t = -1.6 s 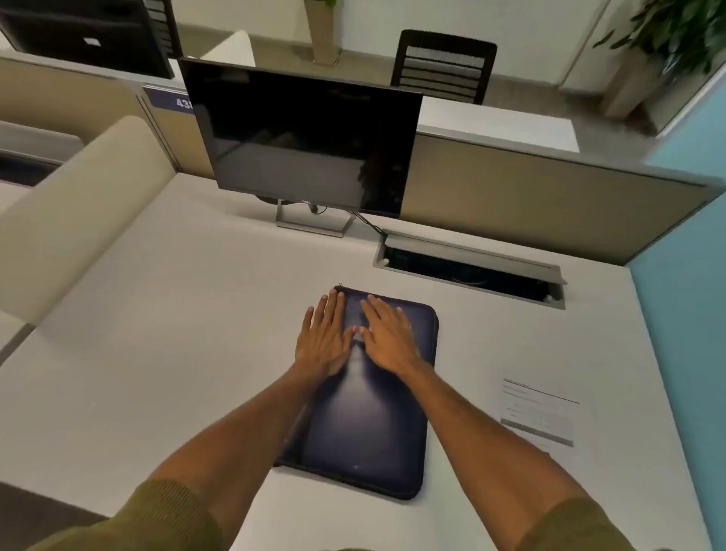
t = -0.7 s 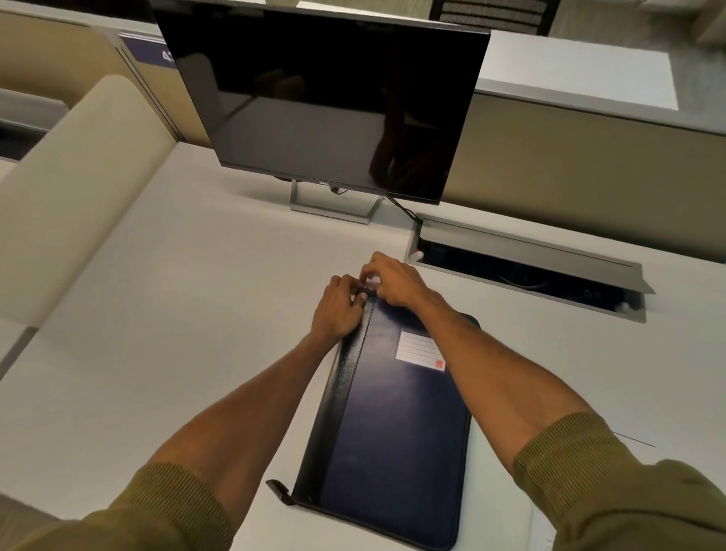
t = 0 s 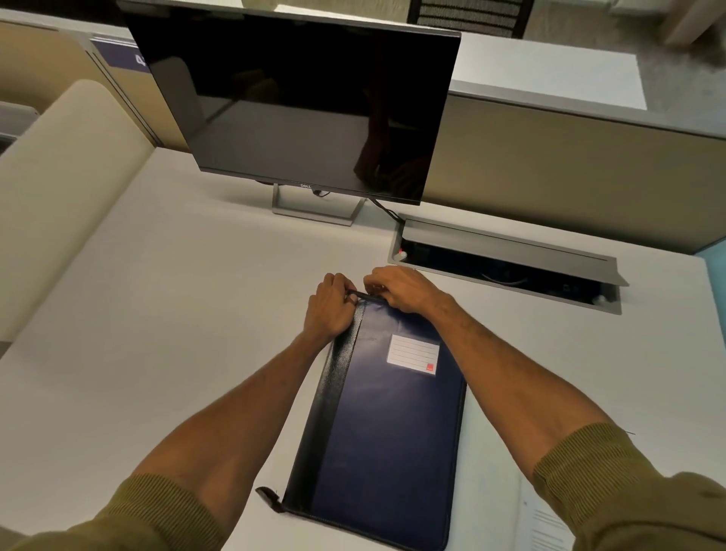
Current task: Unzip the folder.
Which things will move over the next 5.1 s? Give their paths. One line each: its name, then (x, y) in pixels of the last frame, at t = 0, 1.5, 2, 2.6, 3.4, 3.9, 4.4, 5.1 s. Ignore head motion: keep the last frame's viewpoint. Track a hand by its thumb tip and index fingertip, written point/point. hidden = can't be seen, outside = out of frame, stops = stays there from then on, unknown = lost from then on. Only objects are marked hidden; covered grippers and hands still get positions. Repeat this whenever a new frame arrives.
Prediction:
navy blue zip folder: (380, 415) (379, 415) (379, 416) (379, 422) (382, 422) (388, 427) (390, 426) (384, 434)
left hand: (349, 296)/(349, 291) (431, 312)/(435, 297) (441, 315)/(439, 303) (443, 318)/(441, 305) (441, 434)/(460, 418) (449, 441)/(474, 414) (449, 490)/(474, 483) (330, 497)/(325, 423)
right hand: (380, 290)/(377, 294) (467, 322)/(463, 319) (467, 339)/(466, 340) (460, 449)/(460, 448) (466, 485)/(462, 486) (476, 540)/(469, 539) (445, 545)/(449, 545) (414, 543)/(413, 550)

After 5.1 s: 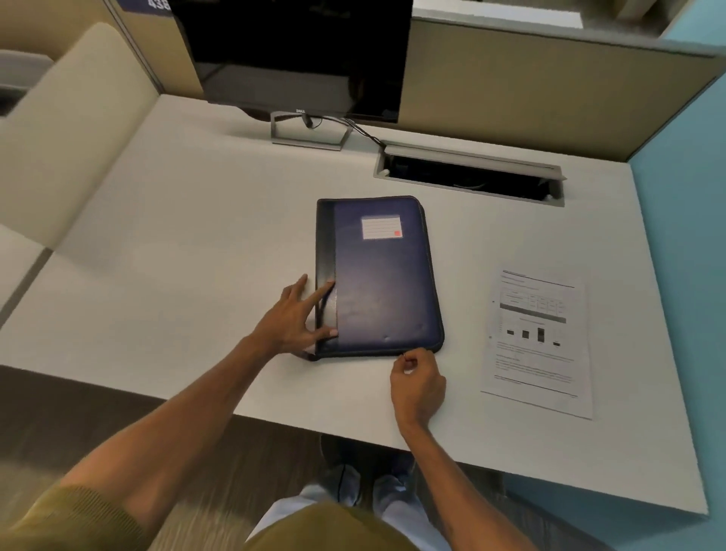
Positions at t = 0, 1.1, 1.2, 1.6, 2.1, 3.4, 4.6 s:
left hand: (337, 329)/(330, 280) (339, 341)/(331, 288) (339, 341)/(330, 289) (292, 336)/(283, 327) (330, 369)/(315, 370) (308, 372)/(304, 364) (338, 304)/(336, 285)
right hand: (404, 361)/(404, 364) (314, 367)/(318, 361) (314, 369)/(318, 360) (341, 356)/(341, 349) (336, 363)/(328, 333) (353, 358)/(342, 341) (439, 332)/(450, 320)

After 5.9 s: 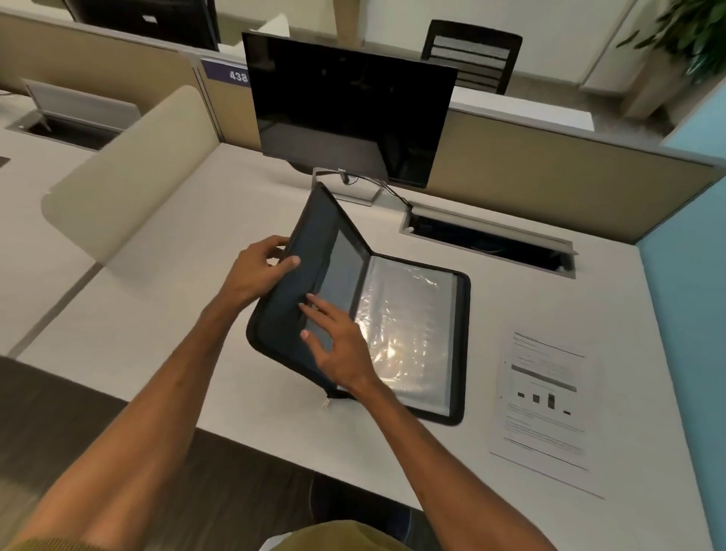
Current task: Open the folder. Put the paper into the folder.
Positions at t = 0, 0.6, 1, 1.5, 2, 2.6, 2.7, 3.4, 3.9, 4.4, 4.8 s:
printed paper with bar chart: (547, 406) (547, 406) (547, 406) (547, 406) (547, 406) (547, 406) (546, 401) (540, 407) (556, 361) (577, 341) (552, 324)
left hand: (300, 254)/(294, 244) (262, 292)/(247, 269) (270, 309)/(250, 289) (276, 316)/(266, 287) (369, 312)/(364, 275) (504, 380)/(504, 342) (515, 385)/(507, 348) (528, 379)/(512, 375) (543, 339)/(538, 335) (563, 343)/(558, 322) (541, 320)/(537, 309)
right hand: (304, 330)/(305, 301) (321, 361)/(317, 327) (320, 363)/(317, 331) (336, 352)/(338, 321) (425, 337)/(436, 302) (568, 401)/(588, 377) (585, 410)/(608, 390) (597, 414)/(593, 420) (608, 372)/(598, 364) (608, 372)/(611, 360) (590, 358)/(586, 347)

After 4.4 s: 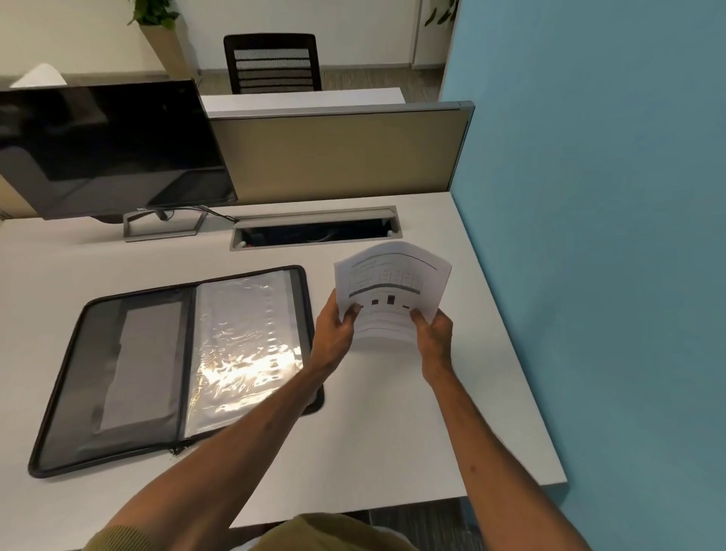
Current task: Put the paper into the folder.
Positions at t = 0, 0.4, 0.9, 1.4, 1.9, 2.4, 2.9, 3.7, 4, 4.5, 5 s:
printed paper with bar chart: (388, 295) (365, 288) (259, 305) (213, 313) (256, 248) (277, 237) (272, 225) (235, 208) (236, 226) (246, 239) (251, 238)
left hand: (359, 304)/(354, 287) (335, 291)/(334, 282) (219, 307)/(224, 298) (171, 310)/(178, 301) (175, 296)/(183, 284) (234, 310)/(228, 280) (232, 308)/(231, 283) (230, 302)/(235, 295) (230, 303)/(236, 296) (228, 297)/(228, 287) (224, 291)/(223, 287)
right hand: (412, 313)/(416, 301) (397, 306)/(396, 298) (291, 292)/(291, 292) (241, 295)/(244, 296) (280, 244)/(279, 242) (300, 238)/(298, 236) (293, 233)/(292, 233) (260, 215)/(260, 220) (258, 226)/(262, 232) (268, 233)/(271, 233) (273, 236)/(274, 233)

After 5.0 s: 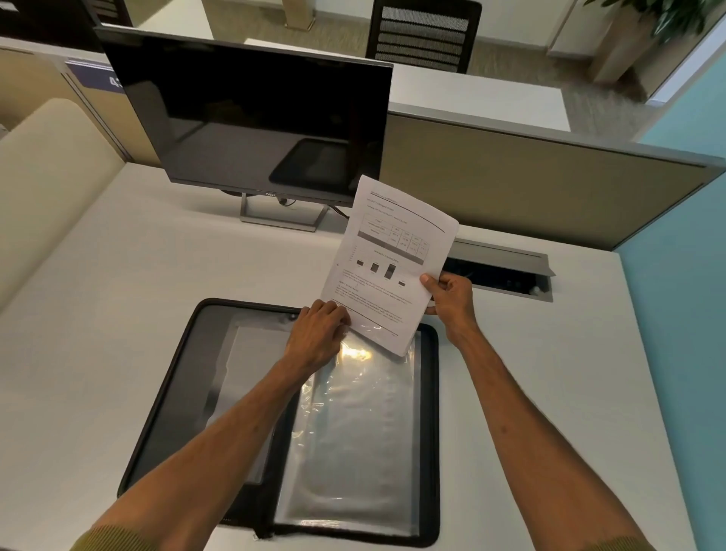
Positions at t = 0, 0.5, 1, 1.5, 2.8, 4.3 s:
printed paper with bar chart: (388, 267) (387, 272) (378, 274) (370, 297) (365, 340) (357, 397)
left hand: (348, 326)/(346, 319) (331, 321)/(328, 313) (326, 317)/(323, 311) (336, 325)/(334, 313) (339, 324)/(334, 317) (341, 318)/(339, 314)
right hand: (422, 279)/(422, 274) (420, 282)/(421, 275) (413, 275)/(413, 270) (404, 290)/(402, 286) (408, 296)/(409, 306) (380, 321)/(370, 316)

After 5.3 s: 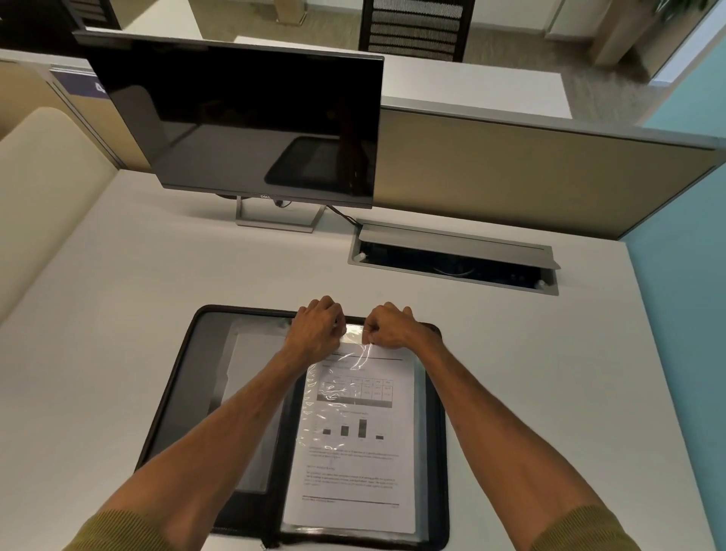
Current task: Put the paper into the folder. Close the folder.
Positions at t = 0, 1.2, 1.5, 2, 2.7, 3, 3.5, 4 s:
navy blue zip folder: (293, 423) (293, 423) (299, 423) (291, 434) (331, 474) (361, 464) (382, 441) (376, 442)
left hand: (342, 323)/(341, 318) (237, 463)/(220, 421) (164, 474)/(157, 450) (114, 453)/(116, 431) (260, 430)/(271, 387) (360, 450)/(361, 400) (382, 463)/(369, 414) (358, 453)/(348, 408)
right hand: (369, 335)/(370, 337) (346, 468)/(341, 408) (299, 474)/(294, 419) (280, 483)/(285, 435) (314, 432)/(312, 424) (393, 435)/(395, 429) (449, 456)/(454, 439) (390, 463)/(406, 415)

